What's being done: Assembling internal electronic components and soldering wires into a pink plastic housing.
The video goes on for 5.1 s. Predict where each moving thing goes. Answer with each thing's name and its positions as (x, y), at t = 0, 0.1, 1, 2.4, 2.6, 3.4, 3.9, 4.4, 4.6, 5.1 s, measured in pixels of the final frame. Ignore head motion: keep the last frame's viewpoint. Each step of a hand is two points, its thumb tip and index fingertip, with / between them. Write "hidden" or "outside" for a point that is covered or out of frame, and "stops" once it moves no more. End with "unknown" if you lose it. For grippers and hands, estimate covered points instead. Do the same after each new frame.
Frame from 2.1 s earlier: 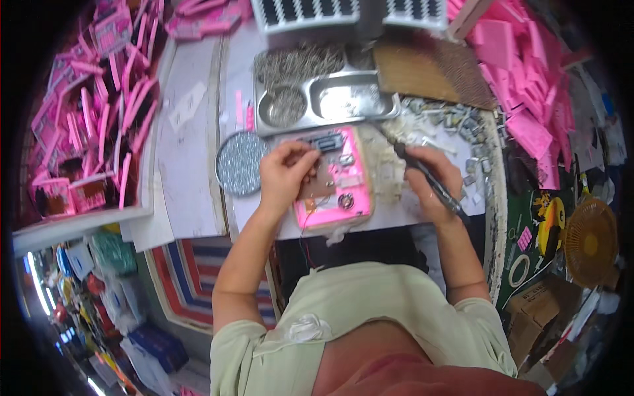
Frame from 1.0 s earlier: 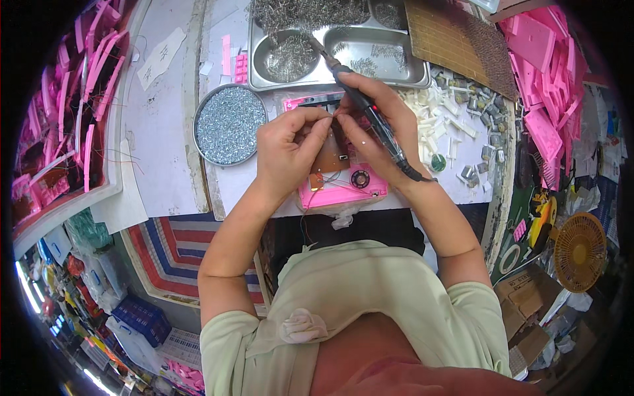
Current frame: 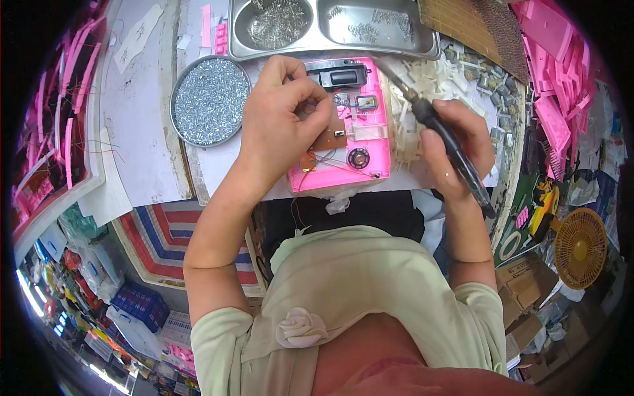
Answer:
black soldering iron: (436, 124) (429, 133) (332, 79) (407, 141) (407, 141) (409, 144) (415, 142) (408, 140) (406, 138) (412, 140)
left hand: (326, 102)/(320, 98) (323, 102)/(318, 98) (301, 99)/(296, 101) (319, 99)/(313, 97) stops
right hand: (414, 133)/(430, 103) (415, 144)/(427, 115) (328, 88)/(324, 46) (394, 144)/(395, 123) (393, 142)/(395, 123) (395, 145)/(397, 126) (400, 145)/(400, 124) (397, 143)/(394, 125) (395, 140)/(392, 122) (401, 142)/(400, 125)

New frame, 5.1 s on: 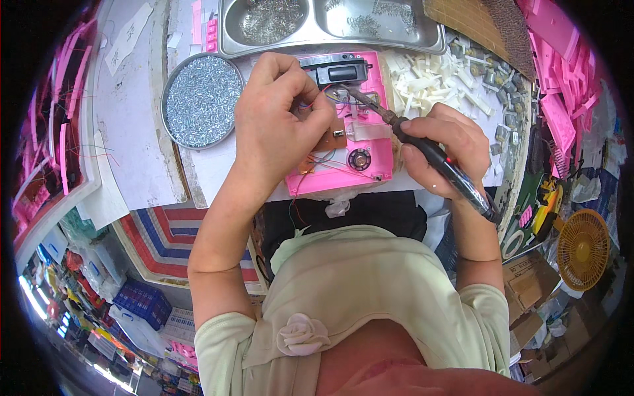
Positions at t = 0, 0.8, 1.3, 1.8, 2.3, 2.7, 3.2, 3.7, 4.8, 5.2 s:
black soldering iron: (418, 141) (420, 142) (420, 143) (410, 138) (409, 135) (412, 138) (434, 147) (452, 145) (389, 108) (445, 190)
left hand: (318, 97)/(307, 96) (319, 97)/(307, 98) (319, 98)/(309, 97) (322, 97)/(311, 94) (322, 95)/(310, 95) (322, 94)/(310, 95) (322, 94)/(310, 94) (321, 98)/(308, 83) (349, 123)/(347, 116) (345, 146)/(353, 138)
right hand: (406, 142)/(406, 125) (406, 145)/(408, 126) (408, 145)/(410, 126) (398, 138)/(395, 122) (397, 137)/(393, 120) (398, 140)/(396, 124) (419, 148)/(425, 129) (438, 146)/(449, 128) (366, 119)/(367, 78) (433, 193)/(435, 175)

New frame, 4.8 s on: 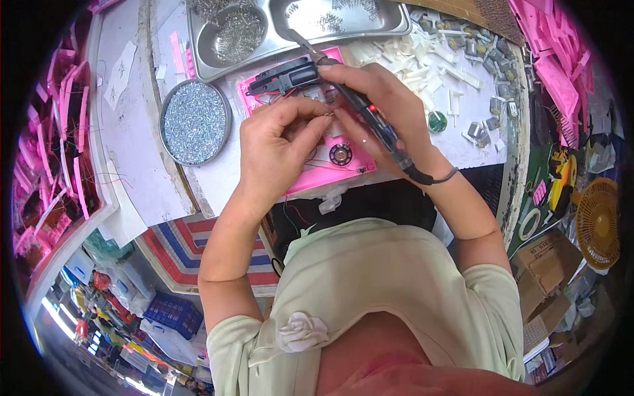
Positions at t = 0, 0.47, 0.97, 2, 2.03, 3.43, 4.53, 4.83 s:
black soldering iron: (355, 100) (431, 174) (430, 169) (437, 169) (437, 170) (429, 172) (426, 177) (420, 172)
left hand: (326, 121)/(322, 115) (328, 143)/(332, 135) (320, 142)/(319, 135) (326, 150)/(329, 140) (324, 151)/(325, 141) (329, 148)/(332, 137) (329, 154)/(336, 143) (330, 155)/(335, 144)
right hand: (337, 114)/(323, 76) (420, 179)/(416, 160) (417, 172)/(414, 157) (424, 175)/(423, 157) (424, 175)/(423, 156) (416, 177)/(414, 160) (412, 181)/(407, 165) (406, 177)/(402, 162)

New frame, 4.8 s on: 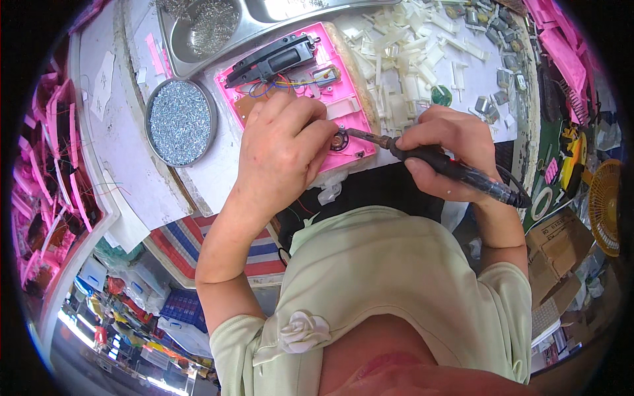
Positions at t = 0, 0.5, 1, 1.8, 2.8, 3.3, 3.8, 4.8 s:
black soldering iron: (425, 154) (426, 155) (590, 192) (585, 130) stops
left hand: (326, 140)/(329, 128) (325, 139)/(332, 128) (315, 134)/(316, 129) (301, 141)/(311, 119) (311, 143)/(325, 123) (306, 139)/(317, 121) (300, 152)/(312, 127) (308, 112)/(318, 80)
right hand: (410, 160)/(404, 144) (411, 160)/(404, 143) (591, 189)/(592, 184) (584, 166)/(575, 144) (350, 86)/(351, 76) (341, 147)/(352, 143) (350, 129)/(351, 115) (345, 74)/(357, 70)

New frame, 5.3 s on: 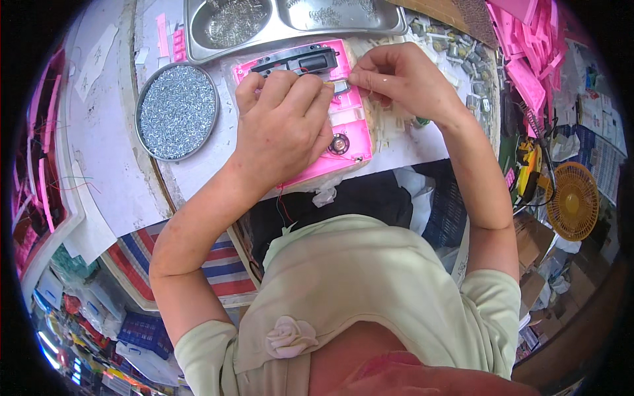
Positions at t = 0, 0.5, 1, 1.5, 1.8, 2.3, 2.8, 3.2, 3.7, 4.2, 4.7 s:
pink plastic back cover: hidden hidden hidden hidden hidden outside (324, 92) (304, 109) (304, 113) (310, 117) (310, 110)
left hand: (318, 115)/(329, 91) (328, 100)/(330, 89) (310, 98)/(329, 85) (310, 83)/(322, 73) (315, 82)/(328, 73) (234, 29)/outside (306, 119)/(256, 62) (288, 143)/(243, 95) (280, 161)/(249, 121) (297, 196)/(259, 129) (281, 193)/(262, 134)
right hand: (349, 77)/(357, 82) (349, 84)/(352, 82) (345, 97)/(345, 88) (521, 74)/(524, 63) unknown

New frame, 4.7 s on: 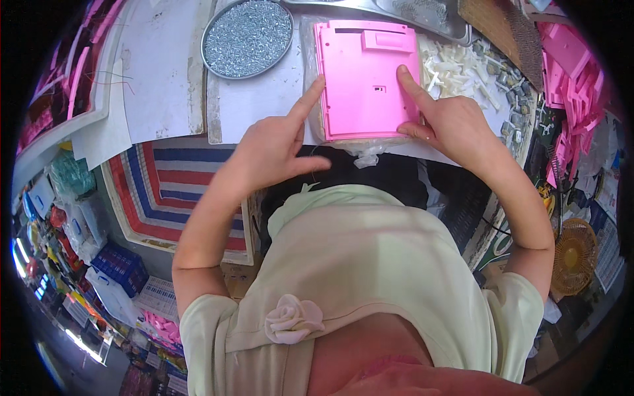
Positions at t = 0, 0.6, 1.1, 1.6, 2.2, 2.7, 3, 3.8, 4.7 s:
left hand: (318, 145)/(322, 84) (233, 48)/(232, 44) (316, 43)/(307, 49) (318, 47)/(307, 45) (379, 168)/(376, 172) (343, 77)/(340, 75) (393, 77)/(398, 71) (390, 84)/(403, 73) (224, 40)/(215, 59)
right hand: (405, 129)/(400, 72) (264, 32)/(264, 30) outside (420, 48)/(432, 44) (389, 177)/(406, 157) (399, 33)/(405, 28) (393, 29)/(402, 24) (395, 31)/(396, 25) (261, 18)/(264, 16)

